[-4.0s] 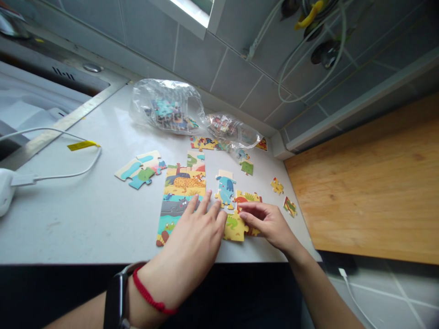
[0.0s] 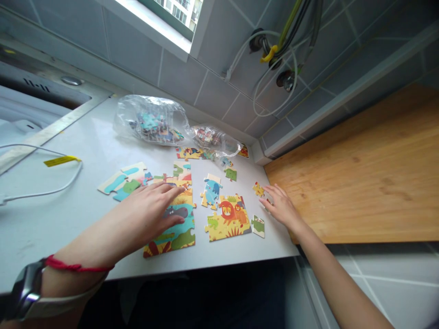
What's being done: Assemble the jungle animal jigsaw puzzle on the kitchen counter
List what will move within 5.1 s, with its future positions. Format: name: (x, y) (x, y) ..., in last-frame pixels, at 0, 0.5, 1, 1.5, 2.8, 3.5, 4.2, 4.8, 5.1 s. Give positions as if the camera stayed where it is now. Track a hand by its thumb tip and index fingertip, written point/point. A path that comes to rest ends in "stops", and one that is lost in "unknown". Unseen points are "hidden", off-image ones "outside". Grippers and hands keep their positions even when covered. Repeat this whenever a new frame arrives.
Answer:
rainbow puzzle piece: (137, 173) (137, 173) (137, 173) (137, 173) (138, 173) (189, 172) (216, 196) (213, 205) (236, 171)
cloud and foliage puzzle piece: (118, 186) (118, 186) (118, 186) (131, 179) (247, 173) (235, 180) (229, 191) hidden hidden
left hand: (180, 213)/(183, 193) (178, 218)/(184, 197) (205, 260)/(201, 217) (210, 270)/(207, 224) (137, 178)/(141, 162) (180, 168)/(169, 166) (207, 193)/(201, 193) (201, 197)/(201, 187) (192, 194)/(191, 191)
right hand: (261, 199)/(260, 189) (207, 178)/(203, 171) (139, 193)/(115, 174) (142, 188)/(129, 168) (244, 172)/(240, 173) (230, 178)/(226, 179) (225, 191)/(220, 191) (217, 206)/(212, 196) (232, 181)/(232, 177)

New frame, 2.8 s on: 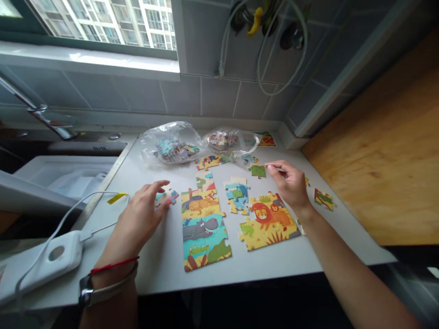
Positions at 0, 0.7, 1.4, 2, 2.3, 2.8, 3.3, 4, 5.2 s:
lion puzzle section: (274, 219) (274, 219) (274, 219) (274, 219) (274, 219) (274, 219) (274, 219) (274, 219) (280, 232)
elephant head puzzle section: (237, 196) (237, 196) (237, 196) (237, 196) (237, 196) (237, 196) (237, 196) (237, 196) (243, 205)
rainbow puzzle piece: (165, 196) (200, 186) (236, 205) (238, 214) (255, 171) (238, 188) (226, 201) stops
cloud and foliage puzzle piece: (272, 167) (258, 179) (251, 194) hidden hidden hidden hidden (261, 172) (262, 171)
left hand: (167, 199)/(168, 184) (191, 185)/(184, 184) (226, 202)/(222, 202) (225, 206)/(223, 196) (216, 204)/(215, 201) (217, 205)/(213, 186) (221, 212)/(226, 210) (221, 210)/(224, 207) (214, 209)/(221, 201)
right hand: (268, 167)/(264, 168) (253, 178)/(250, 179) (248, 195)/(244, 195) (244, 213)/(237, 203) (253, 182)/(254, 176) (247, 196)/(241, 185) (234, 204)/(229, 186) (258, 177)/(256, 166) (246, 226)/(232, 194)

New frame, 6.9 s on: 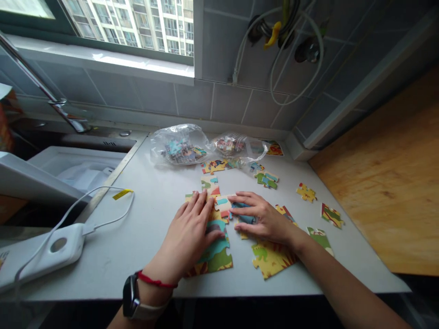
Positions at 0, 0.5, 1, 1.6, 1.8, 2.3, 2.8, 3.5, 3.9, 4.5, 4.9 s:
elephant head puzzle section: (242, 214) (238, 216) (238, 216) (237, 217) (236, 218) (232, 213) (223, 204) (221, 205) (218, 199) stops
rainbow puzzle piece: (224, 206) (223, 207) (224, 207) (224, 205) (225, 205) (225, 198) (214, 189) (214, 189) (215, 184) stops
hippo and leopard puzzle section: (213, 238) (200, 241) (194, 244) (184, 253) stops
left hand: (217, 229)/(214, 198) (205, 241)/(208, 206) (202, 245)/(209, 208) (213, 231)/(216, 204) (214, 229)/(216, 203) (213, 230)/(214, 200) (214, 232)/(213, 201) (214, 230)/(213, 199) (206, 216)/(205, 195) (210, 213)/(211, 201) (212, 214)/(212, 202)
right hand: (236, 228)/(228, 213) (236, 221)/(226, 214) (235, 223)/(226, 215) (237, 221)/(228, 212) (235, 220)/(227, 209) (228, 205)/(220, 190) (223, 196)/(216, 192) (220, 198)/(213, 192) (229, 184)/(224, 177) (283, 231)/(273, 214) (287, 200)/(280, 189)

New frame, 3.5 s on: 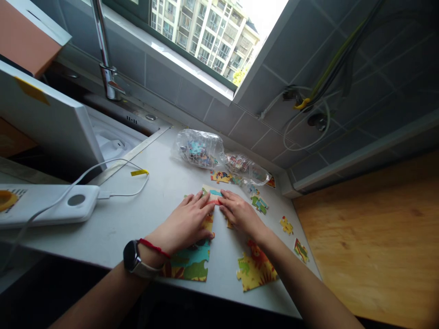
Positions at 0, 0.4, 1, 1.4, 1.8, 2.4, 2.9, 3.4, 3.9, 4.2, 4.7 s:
elephant head puzzle section: (231, 212) (232, 206) (240, 205) stops
blue elephant body puzzle piece: (254, 190) (254, 190) (254, 190) (254, 190) (254, 190) (255, 190) (270, 192) (242, 214) (237, 215) (244, 219) (235, 215)
left hand: (208, 233)/(215, 205) (206, 218)/(211, 199) (211, 216)/(213, 206) (214, 218)/(215, 208) (213, 217)/(216, 210) (213, 219)/(215, 212) (213, 220)/(215, 213) stops
right hand: (220, 206)/(215, 199) (232, 197)/(229, 189) (266, 251)/(260, 234) (272, 226)/(268, 215) (259, 211)/(257, 195) (249, 195)/(254, 190) (267, 192)/(274, 194) (247, 213)/(244, 207) (241, 210)/(240, 207) (246, 214)/(243, 210) (238, 210)/(236, 207)

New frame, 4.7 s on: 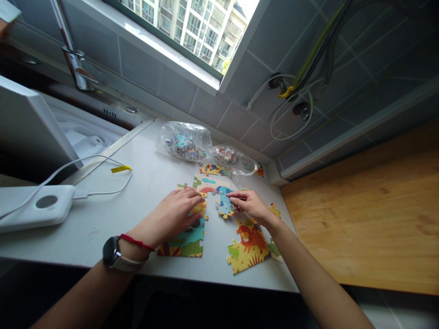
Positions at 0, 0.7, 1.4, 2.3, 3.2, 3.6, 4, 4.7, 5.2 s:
blue elephant body puzzle piece: (224, 206) (215, 202) (214, 199) (222, 202) (220, 204) (220, 203) (235, 218) (239, 205) (236, 205)
right hand: (227, 201)/(225, 198) (217, 195)/(219, 197) (218, 198)/(216, 194) (222, 202)/(222, 196) (226, 207)/(231, 207) (226, 207)/(231, 207) (235, 207)/(232, 207) (234, 195)/(233, 195) (235, 195)/(236, 193)

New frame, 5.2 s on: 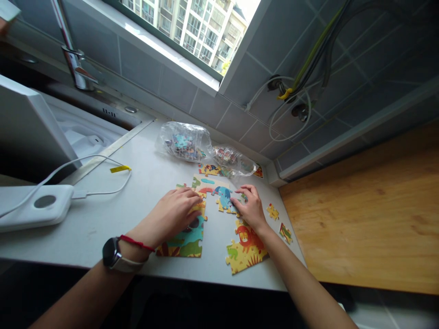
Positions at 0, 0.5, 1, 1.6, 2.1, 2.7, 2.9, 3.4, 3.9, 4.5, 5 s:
cloud and foliage puzzle piece: (249, 196) (249, 196) (252, 197) (240, 190) (236, 189) stops
green foliage puzzle piece: (245, 195) (245, 195) (245, 195) (245, 195) (245, 195) (246, 195) (247, 195) (252, 196) (260, 198) stops
left hand: (198, 210)/(201, 205) (200, 210)/(201, 205) (200, 211)/(202, 205) (201, 211)/(202, 207) (202, 211)/(202, 207) (201, 211)/(202, 206) (200, 210)/(202, 207) (204, 208)/(202, 211) (206, 204)/(204, 206) (198, 187)/(190, 189) (195, 182)/(184, 185)
right hand: (234, 195)/(235, 193) (233, 217)/(228, 206) (248, 205)/(249, 193) (236, 201)/(230, 189) (238, 198)/(231, 191) (232, 194)/(231, 187) (245, 188)/(242, 185) (248, 202)/(248, 192) (250, 202)/(246, 193) (243, 202)/(237, 194) (244, 202)/(236, 193)

